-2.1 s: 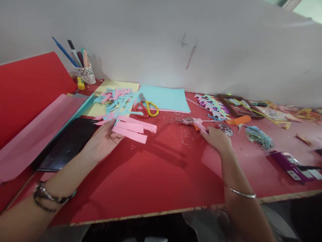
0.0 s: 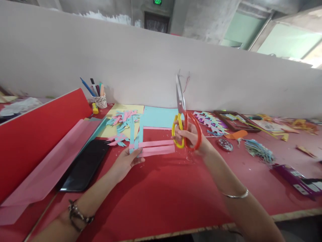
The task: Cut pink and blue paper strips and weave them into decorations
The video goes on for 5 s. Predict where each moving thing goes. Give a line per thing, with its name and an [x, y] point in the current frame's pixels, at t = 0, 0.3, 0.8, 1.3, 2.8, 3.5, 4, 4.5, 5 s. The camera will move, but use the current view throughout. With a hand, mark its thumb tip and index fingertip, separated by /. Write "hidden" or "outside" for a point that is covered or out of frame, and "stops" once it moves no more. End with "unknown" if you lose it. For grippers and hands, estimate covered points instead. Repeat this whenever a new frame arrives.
woven pink and blue paper piece: [139, 144] [133, 140] [130, 135] [126, 137] [129, 141] [128, 139] [134, 145] [131, 143] [132, 142]
scissors with red and yellow handles: [183, 120] [185, 143] [167, 161] [168, 159] [168, 160] [176, 151] [170, 157] stops
left hand: [145, 150]/[140, 151] [142, 145]/[135, 147] [133, 140]/[127, 145] [135, 142]/[128, 148] [140, 146]/[134, 148] [136, 146]/[136, 145] [136, 145]/[133, 148] [133, 143]/[131, 144] [133, 141]/[129, 147]
right hand: [175, 131]/[175, 127] [177, 150]/[182, 157] [165, 170]/[168, 162] [165, 168]/[171, 162] [165, 171]/[175, 169] [170, 159]/[182, 159] [168, 170]/[171, 159] [168, 168]/[174, 161] [167, 168]/[173, 160]

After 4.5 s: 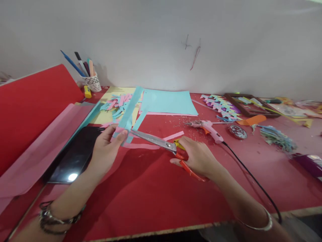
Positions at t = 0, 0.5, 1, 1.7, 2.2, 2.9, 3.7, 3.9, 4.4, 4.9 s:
woven pink and blue paper piece: [126, 130] [126, 129] [128, 130] [130, 132] [131, 132] [131, 133] [127, 134] [127, 134] [153, 169] [164, 156]
scissors with red and yellow handles: [175, 149] [174, 148] [175, 147] [175, 148] [174, 149] [175, 150] [190, 135] [197, 130] [192, 135] [187, 137]
left hand: [128, 130]/[126, 131] [127, 128]/[124, 135] [131, 131]/[129, 126] [130, 131]/[128, 124] [133, 132]/[131, 128] [132, 133]/[129, 129] [130, 128]/[126, 131] [130, 130]/[124, 127] [159, 171]/[165, 146] [165, 156]/[166, 136]
right hand: [171, 158]/[178, 150] [170, 158]/[177, 149] [170, 157]/[179, 149] [168, 158]/[179, 152] [169, 159]/[181, 155] [167, 159]/[184, 156] [181, 141]/[195, 146] [189, 135]/[194, 145] [173, 152]/[182, 151] [170, 158]/[180, 152]

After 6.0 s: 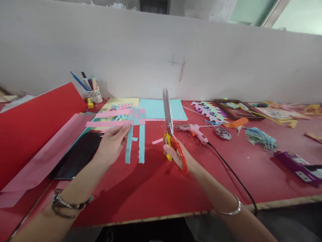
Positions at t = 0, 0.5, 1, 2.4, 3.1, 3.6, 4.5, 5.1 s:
woven pink and blue paper piece: [135, 119] [112, 108] [115, 110] [117, 106] [121, 106] [126, 108] [128, 111] [128, 121]
scissors with red and yellow handles: [171, 136] [166, 147] [166, 146] [167, 143] [168, 146] [167, 149] [167, 148] [171, 136]
left hand: [133, 125]/[128, 134] [112, 113]/[106, 125] [116, 117]/[110, 125] [107, 109]/[103, 114] [111, 110]/[109, 118] [117, 114]/[116, 121] [121, 114]/[119, 120] [125, 128]/[132, 124]
right hand: [161, 145]/[168, 148] [159, 155]/[171, 152] [159, 156]/[169, 153] [160, 154]/[170, 151] [159, 158]/[170, 151] [156, 159]/[170, 153] [159, 154]/[175, 152] [163, 142]/[170, 146]

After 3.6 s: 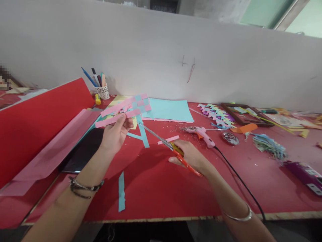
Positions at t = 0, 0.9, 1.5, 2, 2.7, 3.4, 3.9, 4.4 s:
woven pink and blue paper piece: [137, 106] [138, 109] [138, 119] [169, 144] [153, 130] [134, 111] stops
scissors with red and yellow handles: [174, 150] [174, 149] [179, 137] [193, 133] [184, 131] [174, 146] stops
left hand: [128, 112]/[126, 119] [131, 113]/[128, 118] [135, 126]/[142, 123] [153, 145]/[163, 144] [150, 133]/[142, 141] [129, 119]/[128, 122] stops
right hand: [163, 160]/[177, 154] [166, 155]/[182, 154] [171, 143]/[177, 148] [176, 138]/[182, 141] [175, 140]/[183, 143] [165, 154]/[173, 151] [165, 154]/[175, 152] [166, 153]/[178, 153]

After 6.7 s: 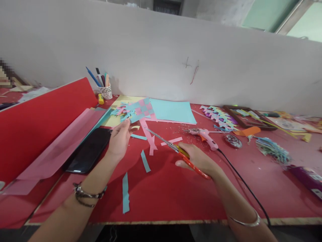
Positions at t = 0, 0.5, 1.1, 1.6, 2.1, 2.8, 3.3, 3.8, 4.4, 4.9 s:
woven pink and blue paper piece: [143, 111] [144, 111] [144, 112] [136, 112] [142, 116] [142, 114] [169, 146] [181, 167] stops
scissors with red and yellow handles: [179, 151] [178, 151] [178, 151] [179, 148] [201, 162] [209, 169] [215, 170] stops
narrow pink paper strip: [172, 141] [172, 141] [172, 141] [172, 141] [172, 141] [172, 141] [172, 141] [172, 141] [167, 144] [154, 149]
ragged-edged blue paper strip: [126, 194] [126, 194] [126, 194] [126, 194] [126, 194] [126, 194] [126, 194] [130, 193] [135, 188] [128, 153]
left hand: [133, 118]/[133, 121] [135, 119]/[135, 122] [134, 120]/[133, 125] [127, 118]/[131, 122] [133, 120]/[134, 126] [135, 121]/[135, 122] [145, 158]/[150, 158] [132, 189]/[135, 170] [132, 184]/[132, 190] [126, 154]/[128, 149]
right hand: [171, 165]/[181, 158] [171, 162]/[184, 158] [171, 159]/[185, 158] [172, 155]/[187, 155] [199, 171]/[205, 172] [216, 179]/[213, 172] [167, 154]/[167, 162] [186, 161]/[190, 164] [173, 140]/[169, 144] [153, 157]/[144, 142]

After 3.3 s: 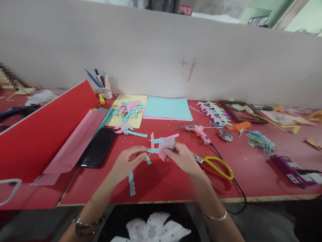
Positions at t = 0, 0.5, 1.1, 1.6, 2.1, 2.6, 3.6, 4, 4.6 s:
woven pink and blue paper piece: [165, 144] [175, 161] stops
narrow pink paper strip: [170, 136] [170, 136] [165, 140] [153, 145] hidden hidden hidden hidden hidden
ragged-edged blue paper strip: [132, 184] [135, 182] [139, 178] [131, 151] [133, 137] [132, 134] [122, 129] [121, 129] [124, 129]
short blue paper strip: [148, 159] [148, 159] [148, 159] [148, 159] [148, 159] [148, 159] [144, 154] [142, 155] hidden
pointed pink paper strip: [152, 140] [152, 140] [152, 140] [152, 140] [152, 140] [152, 140] [146, 152] [145, 155] hidden
pointed pink paper strip: [150, 150] [150, 150] [150, 150] [150, 150] [149, 151] [150, 147] [123, 143] [124, 144] [129, 138]
left hand: [146, 154]/[150, 154] [136, 178]/[138, 163] [136, 175]/[136, 180] [130, 151]/[131, 146] [137, 142]/[138, 141] [137, 137]/[136, 137] [124, 128]/[122, 131] [122, 125]/[124, 130] [128, 126]/[130, 129]
right hand: [164, 150]/[164, 156] [181, 155]/[185, 157] [170, 137]/[167, 140] [153, 152]/[144, 140] [151, 150]/[150, 151] [158, 148]/[153, 148] [147, 156]/[143, 152] [150, 153]/[148, 157] [139, 135]/[136, 134]

